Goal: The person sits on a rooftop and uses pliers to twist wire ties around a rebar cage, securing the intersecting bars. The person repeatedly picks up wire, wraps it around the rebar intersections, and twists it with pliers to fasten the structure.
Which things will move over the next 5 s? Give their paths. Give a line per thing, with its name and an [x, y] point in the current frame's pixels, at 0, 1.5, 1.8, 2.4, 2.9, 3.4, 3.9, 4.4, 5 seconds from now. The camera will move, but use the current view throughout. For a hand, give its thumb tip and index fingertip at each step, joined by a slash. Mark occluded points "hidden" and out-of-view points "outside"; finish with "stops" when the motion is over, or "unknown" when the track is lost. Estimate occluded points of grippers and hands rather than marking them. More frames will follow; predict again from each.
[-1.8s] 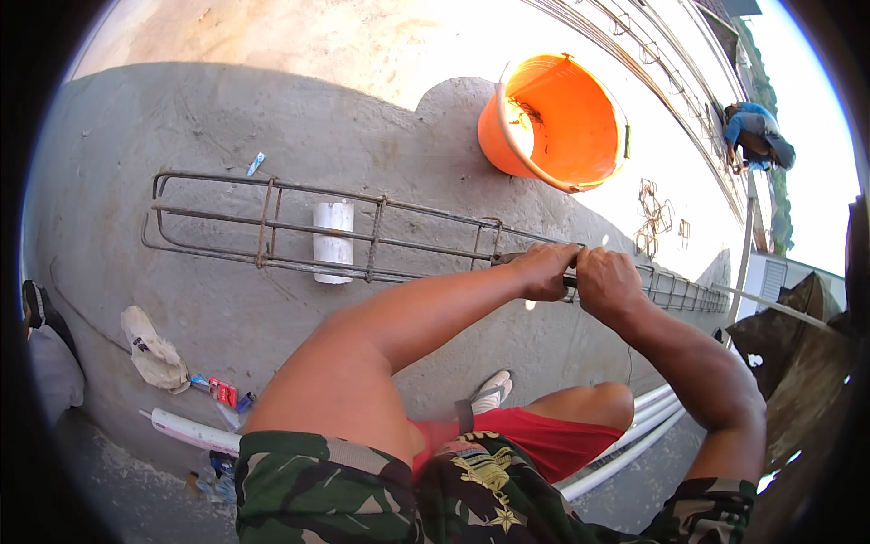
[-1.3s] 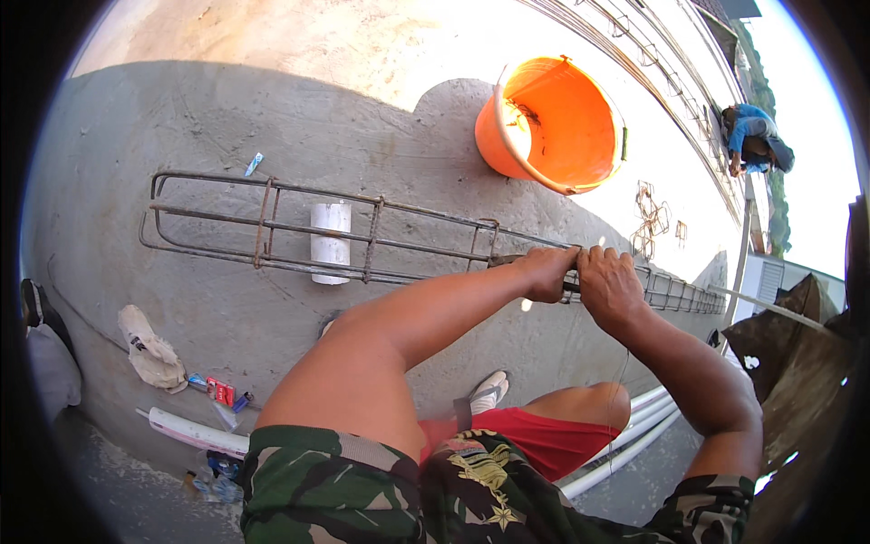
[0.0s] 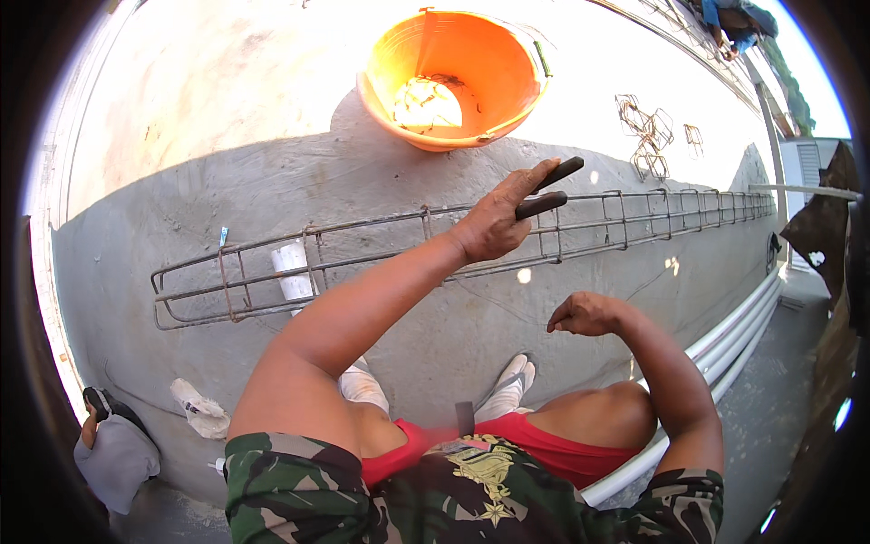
black-handled pliers: [523, 199] [496, 248] stops
thin tie wire: hidden [420, 179] [331, 241] [354, 269] [349, 278] [330, 276] [323, 273] stops
left hand: [524, 222]/[560, 167] [368, 167]/[364, 207] [284, 215]/[295, 206] [331, 244]/[349, 241] [330, 259]/[334, 259] [318, 261]/[313, 263] [311, 269]/[311, 272] [311, 281]/[315, 281] [309, 291]/[312, 282]
right hand: [567, 324]/[558, 325] [484, 235]/[466, 200] [379, 273]/[371, 258] [366, 286]/[363, 278] [354, 289]/[355, 284] [337, 290]/[334, 277] [334, 283]/[331, 276] [330, 278]/[325, 284] [325, 276]/[334, 277]

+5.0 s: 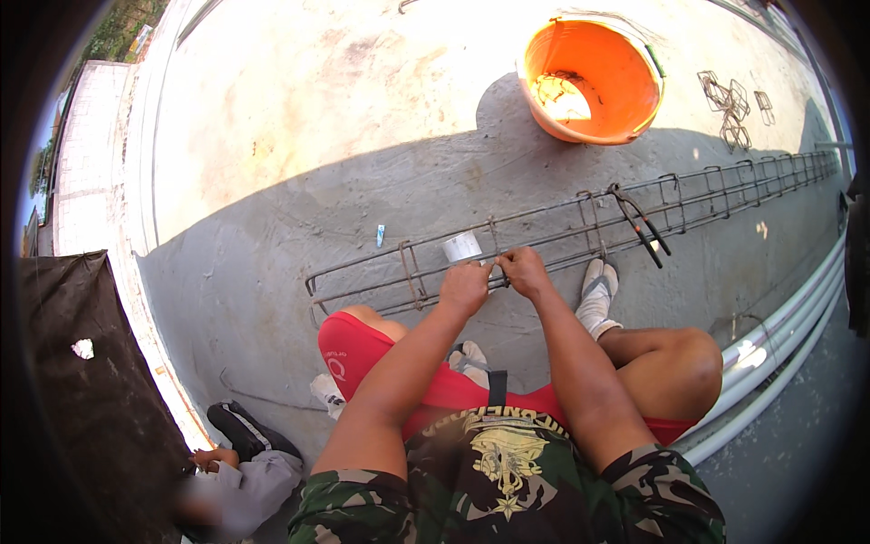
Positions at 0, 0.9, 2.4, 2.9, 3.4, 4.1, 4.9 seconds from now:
black-handled pliers: [638, 223] [638, 223] [638, 223] [632, 212] [559, 252] [544, 246] [527, 247]
thin tie wire: [495, 262] [494, 251] [510, 271] [487, 200] [469, 176] [499, 187] hidden
left hand: [487, 274]/[486, 266] [493, 245]/[487, 239] [504, 255]/[497, 250] [488, 225]/[482, 232] [495, 218]/[497, 227] [510, 229]/[509, 228] [556, 250]/[550, 222]
right hand: [496, 260]/[501, 260] [495, 259]/[503, 263] [532, 318]/[545, 313] [647, 242]/[656, 229] [576, 259]/[577, 237] [547, 256]/[559, 248] [554, 256]/[557, 231]

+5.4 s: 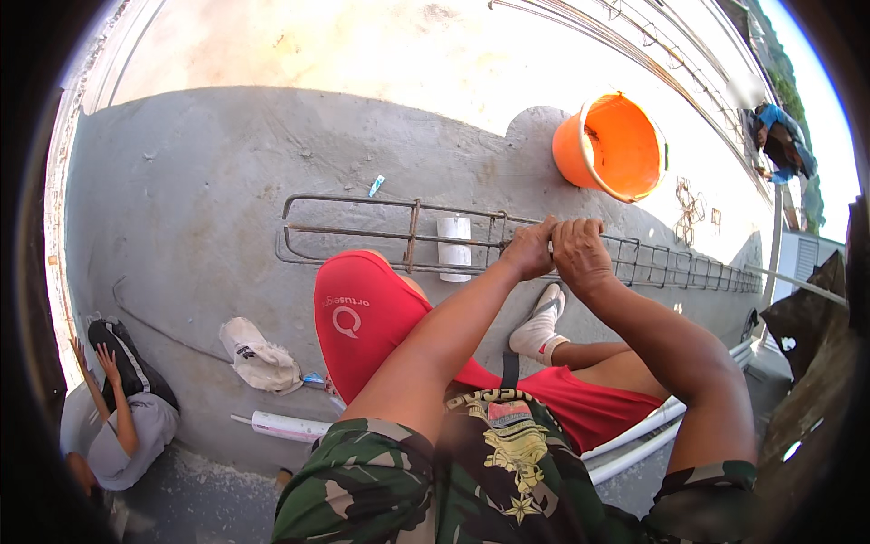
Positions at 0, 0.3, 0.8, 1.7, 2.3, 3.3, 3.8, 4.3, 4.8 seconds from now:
black-handled pliers: [544, 248] [550, 255] [551, 255] [587, 296] [564, 279] [654, 334] stops
thin tie wire: hidden hidden hidden [618, 307] [598, 309] [666, 313] [648, 324] [639, 338] [645, 356]
left hand: [557, 254]/[553, 229] [565, 268]/[560, 237] [558, 266]/[559, 234] [569, 303]/[595, 290] [553, 294]/[550, 286] [661, 306]/[656, 308] [644, 320]/[634, 321] [632, 335]/[621, 338] [641, 352]/[631, 359]
right hand: [566, 247]/[570, 237] [568, 269]/[574, 265] [562, 272]/[572, 266] [628, 322]/[627, 315] [620, 323]/[615, 319] [672, 323]/[673, 316] [659, 332]/[660, 329] [655, 347]/[653, 345] [655, 366]/[653, 363]

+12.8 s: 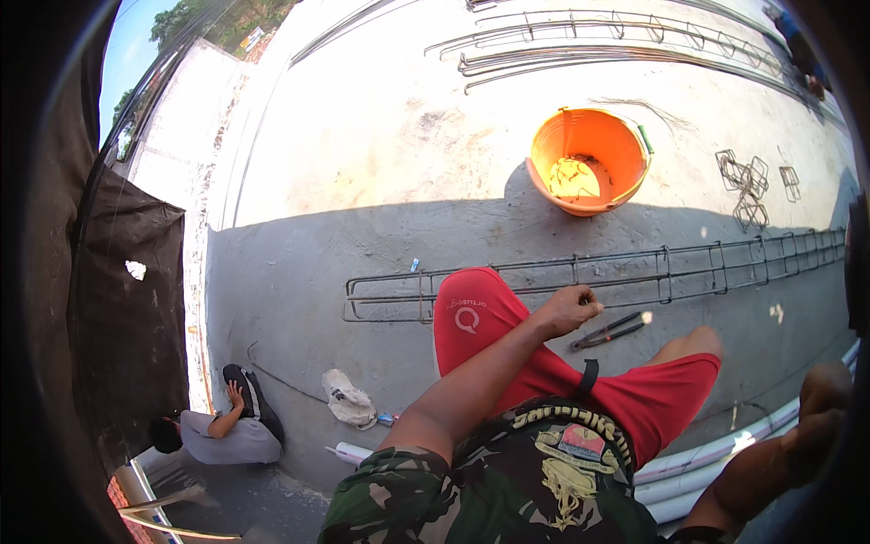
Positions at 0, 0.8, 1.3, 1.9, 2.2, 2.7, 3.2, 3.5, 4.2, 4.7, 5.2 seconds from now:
thin tie wire: [608, 306] [629, 323] [624, 330] [608, 321] [618, 317] [657, 318] [663, 329] [640, 324] [662, 300] [660, 315] [699, 311]
left hand: [602, 307]/[593, 309] [621, 326]/[629, 320] [604, 317]/[617, 318] [584, 301]/[592, 303] [565, 264]/[577, 264] [619, 262]/[631, 259] [632, 303]/[643, 291] [633, 300]/[641, 285] [629, 278]/[635, 290] [604, 300]/[591, 313] [558, 254]/[554, 240]
right hand: [774, 376]/[774, 378] [634, 336]/[625, 341] [630, 338]/[631, 333] [618, 337]/[621, 328] [629, 343]/[631, 334] [681, 333]/[682, 330] [696, 332]/[697, 331] [653, 372]/[651, 366] [680, 334]/[681, 326] [700, 335]/[698, 329] [709, 329]/[709, 322]

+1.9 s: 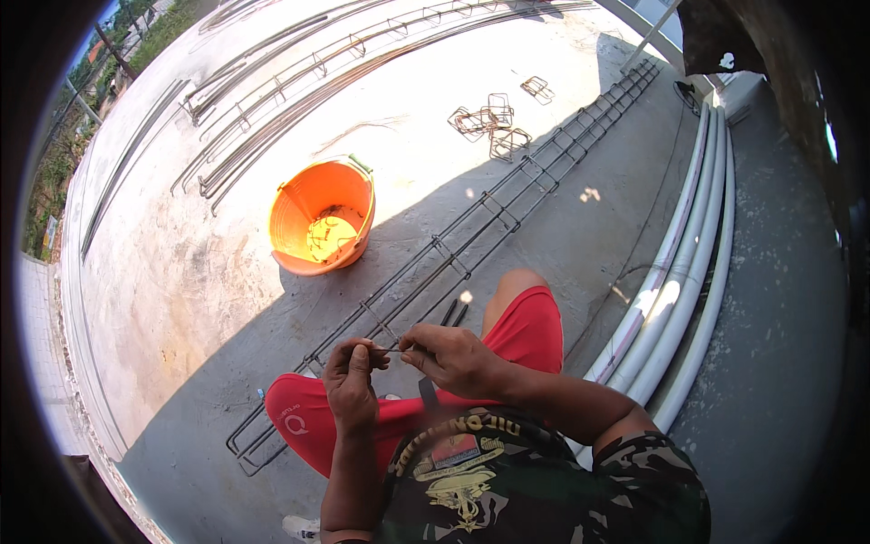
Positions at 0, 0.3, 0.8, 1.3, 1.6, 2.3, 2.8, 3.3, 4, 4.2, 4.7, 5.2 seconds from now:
thin tie wire: [391, 350] [397, 341] [426, 321] [439, 325] [413, 337] [419, 304] [430, 315] [480, 275] [402, 285] [401, 307] [403, 321] [397, 329]
short white PVC pipe piece: hidden hidden hidden hidden hidden hidden hidden hidden [310, 389] [310, 389] [321, 394] [340, 424]
left hand: [360, 348]/[369, 344] [319, 333]/[330, 325] [356, 303]/[367, 291] [389, 328]/[395, 310] [389, 325]/[390, 307] [364, 315]/[381, 318] [364, 342]/[367, 357] [322, 322]/[315, 311] [350, 403]/[339, 394] [367, 430]/[352, 429] [350, 416]/[340, 412] [359, 448]/[348, 446]
right hand: [407, 358]/[407, 347] [424, 353]/[423, 343] [461, 315]/[462, 311] [477, 302]/[480, 300] [461, 363]/[457, 358] [467, 312]/[464, 304] [487, 300]/[483, 294] [503, 282]/[500, 275] [437, 303]/[437, 303] [430, 313]/[428, 310] [419, 322]/[430, 320] [417, 329]/[432, 327]

